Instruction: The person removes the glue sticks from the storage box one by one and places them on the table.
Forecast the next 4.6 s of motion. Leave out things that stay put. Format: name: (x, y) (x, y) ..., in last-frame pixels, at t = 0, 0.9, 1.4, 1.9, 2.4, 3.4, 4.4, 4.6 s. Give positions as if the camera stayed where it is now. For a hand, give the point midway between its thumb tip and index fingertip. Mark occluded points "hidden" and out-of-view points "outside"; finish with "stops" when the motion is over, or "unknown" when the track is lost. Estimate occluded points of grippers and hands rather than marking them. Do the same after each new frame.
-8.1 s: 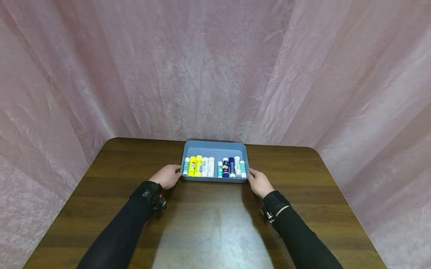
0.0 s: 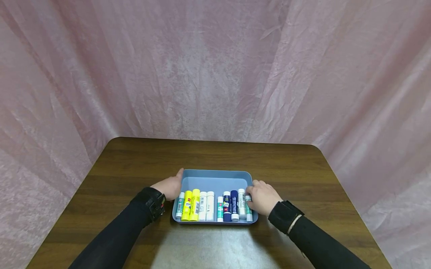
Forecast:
small green and white glue stick: (249, 208) (247, 209) (247, 209) (248, 207) (249, 205) (254, 191) (260, 185) (261, 185)
right hand: (245, 199) (241, 200) (241, 200) (242, 198) (241, 194) (249, 182) (255, 175) (256, 175)

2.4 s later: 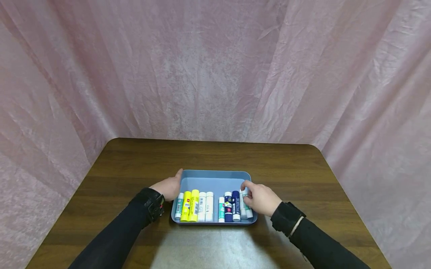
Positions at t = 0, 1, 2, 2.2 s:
small green and white glue stick: (248, 205) (253, 191) (259, 185) (260, 185)
right hand: (241, 195) (248, 182) (254, 175) (255, 175)

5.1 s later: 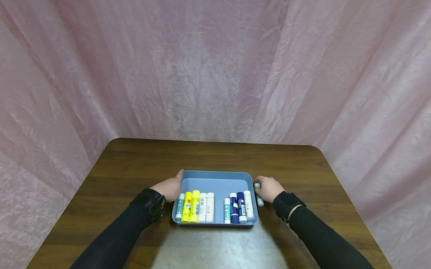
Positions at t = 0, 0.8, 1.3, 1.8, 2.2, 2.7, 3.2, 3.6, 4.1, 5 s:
right hand: (253, 186) (253, 186) (253, 186) (253, 185) (253, 182) (249, 177) (240, 186) (242, 193) stops

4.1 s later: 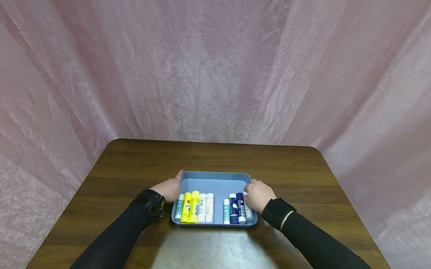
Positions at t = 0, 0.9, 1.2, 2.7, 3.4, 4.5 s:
large white glue stick: (248, 207) (246, 209) (245, 209) (244, 206) (248, 194) (253, 185)
right hand: (242, 195) (241, 196) (238, 197) (236, 195) (241, 182) (246, 173)

